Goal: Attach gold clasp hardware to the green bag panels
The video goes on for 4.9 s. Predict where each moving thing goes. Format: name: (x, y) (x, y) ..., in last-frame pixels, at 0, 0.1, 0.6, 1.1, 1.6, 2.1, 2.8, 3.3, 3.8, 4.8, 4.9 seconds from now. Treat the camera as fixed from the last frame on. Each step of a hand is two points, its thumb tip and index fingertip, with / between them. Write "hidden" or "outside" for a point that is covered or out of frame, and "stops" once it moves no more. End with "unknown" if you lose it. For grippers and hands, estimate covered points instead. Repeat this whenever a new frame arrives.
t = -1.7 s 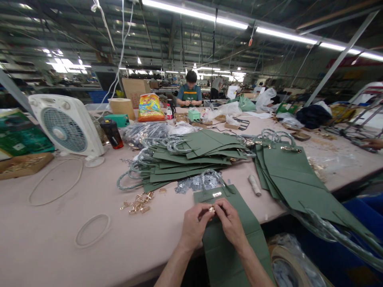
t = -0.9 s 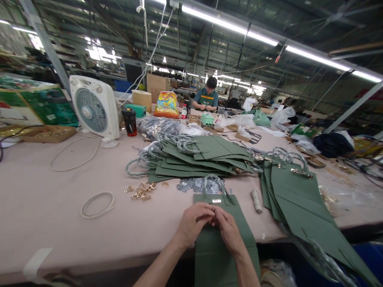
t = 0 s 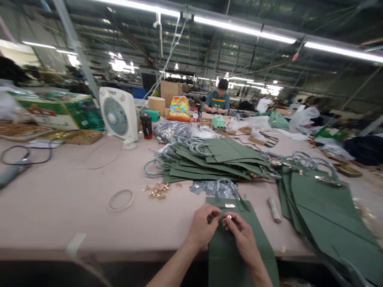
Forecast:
thin white tape roll: (121, 199) (121, 199) (121, 199) (121, 200) (154, 220) (182, 214) (182, 214) (180, 213) stops
gold clasp: (227, 218) (228, 220) (210, 220) (200, 210) (200, 202) stops
left hand: (217, 220)/(224, 216) (216, 221)/(222, 216) (183, 218)/(184, 209) (122, 213)/(126, 206) (158, 235)/(163, 228) (187, 226)/(192, 219) (188, 226)/(192, 221) (186, 224)/(193, 219) (190, 223)/(194, 223) (188, 223)/(192, 224) (184, 224)/(189, 224)
right hand: (229, 219)/(225, 218) (227, 220)/(225, 217) (209, 224)/(209, 219) (200, 210)/(199, 207) (203, 201)/(202, 198) (198, 225)/(196, 214) (195, 222)/(193, 223) (197, 225)/(194, 225) (196, 223)/(194, 225) (205, 219)/(204, 224) (216, 211)/(215, 214)

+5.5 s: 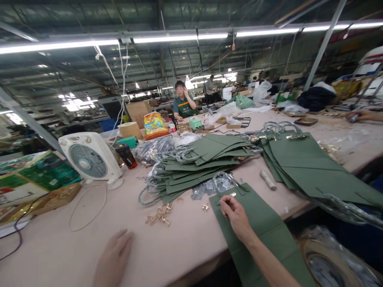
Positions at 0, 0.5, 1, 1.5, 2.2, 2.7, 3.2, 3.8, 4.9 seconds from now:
thin white tape roll: (120, 244) (119, 244) (115, 250) stops
gold clasp: (205, 207) (205, 207) (205, 207) (205, 207) (225, 202) (223, 203) (223, 202) (223, 202) (220, 204)
left hand: (129, 240)/(131, 235) (130, 236)/(121, 223) (161, 226)/(156, 216) (206, 208)/(207, 207) (223, 207)/(225, 203) (222, 206)/(222, 200) (221, 206)/(221, 199) (220, 205)/(220, 199) (218, 205)/(219, 199)
right hand: (222, 202)/(222, 204) (222, 203)/(222, 205) (229, 202)/(229, 204) (229, 202)/(229, 203) (230, 198)/(229, 201) (228, 200)/(227, 202) (226, 200)/(226, 202) (226, 202)/(226, 203) (223, 202)/(222, 197)

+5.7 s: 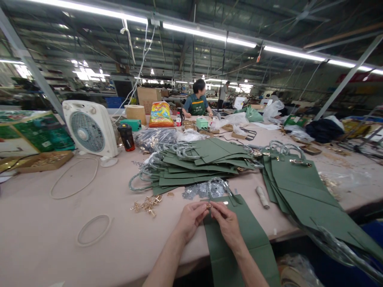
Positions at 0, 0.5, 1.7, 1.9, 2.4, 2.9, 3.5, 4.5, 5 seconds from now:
gold clasp: (209, 206) (211, 207) (211, 206) (211, 206) (212, 207) (212, 205) (235, 204) (232, 205) (231, 204)
left hand: (208, 206)/(209, 203) (210, 208)/(210, 203) (213, 211)/(210, 203) (212, 211)/(210, 203) (213, 212)/(208, 201) (211, 210)/(210, 201) (207, 207)/(207, 200) (213, 204)/(211, 199) (213, 205)/(223, 208)
right hand: (212, 210)/(209, 203) (214, 207)/(208, 203) (214, 203)/(209, 204) (214, 202)/(211, 207) (216, 205)/(215, 213) (214, 207)/(211, 202) (237, 201)/(234, 201) (234, 203)/(232, 203) (234, 202)/(231, 203)

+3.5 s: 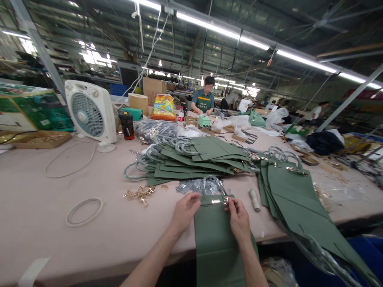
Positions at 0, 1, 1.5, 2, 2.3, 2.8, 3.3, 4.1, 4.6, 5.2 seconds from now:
gold clasp: (227, 203) (224, 204) (223, 203) (222, 202) (220, 201) (220, 202) (219, 202) stops
left hand: (199, 203)/(200, 196) (205, 200)/(204, 196) (205, 202)/(214, 206) (205, 202)/(213, 205) (205, 202)/(212, 204) (204, 202)/(211, 205) (204, 201)/(210, 205) stops
right hand: (229, 201)/(227, 200) (227, 202)/(224, 202) (226, 202)/(223, 202) (226, 201)/(222, 201) (222, 203)/(219, 201) (224, 208)/(219, 199) (223, 206)/(217, 201) stops

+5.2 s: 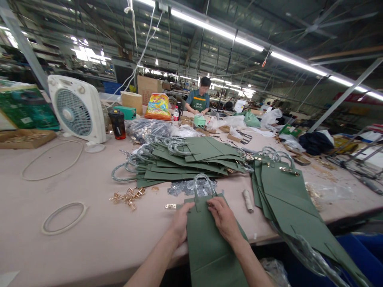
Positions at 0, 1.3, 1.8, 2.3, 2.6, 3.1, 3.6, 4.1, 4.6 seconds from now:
green bag panel with handle: (212, 241) (212, 241) (213, 242) (215, 243) (214, 243) (215, 244) (215, 243) (215, 241) (213, 230)
right hand: (212, 208)/(207, 203) (212, 208)/(208, 205) (212, 209)/(208, 206) (213, 211)/(207, 206) (213, 210)/(206, 205) (215, 212)/(211, 204) (218, 216)/(209, 207) (217, 222)/(205, 210) (209, 224)/(207, 212)

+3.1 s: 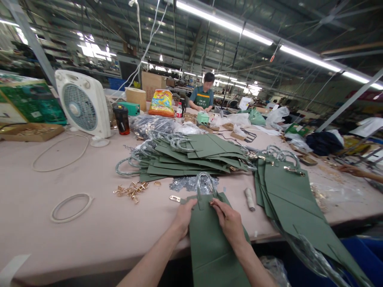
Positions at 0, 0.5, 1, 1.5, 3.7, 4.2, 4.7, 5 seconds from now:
green bag panel with handle: (215, 239) (216, 238) (216, 237) (214, 226) hidden (216, 239) stops
small metal backing plate: hidden hidden hidden hidden (161, 189) (191, 188) (195, 204) (194, 203)
left hand: (199, 198)/(202, 202) (201, 196)/(201, 197) (202, 199)/(201, 198) (195, 200)/(194, 201) unknown
right hand: (216, 208)/(212, 200) (219, 213)/(210, 203) (218, 218)/(206, 206) (210, 220)/(208, 208) (165, 192)/(159, 193) (192, 188)/(195, 186) (195, 207)/(197, 203) (193, 208)/(195, 203)

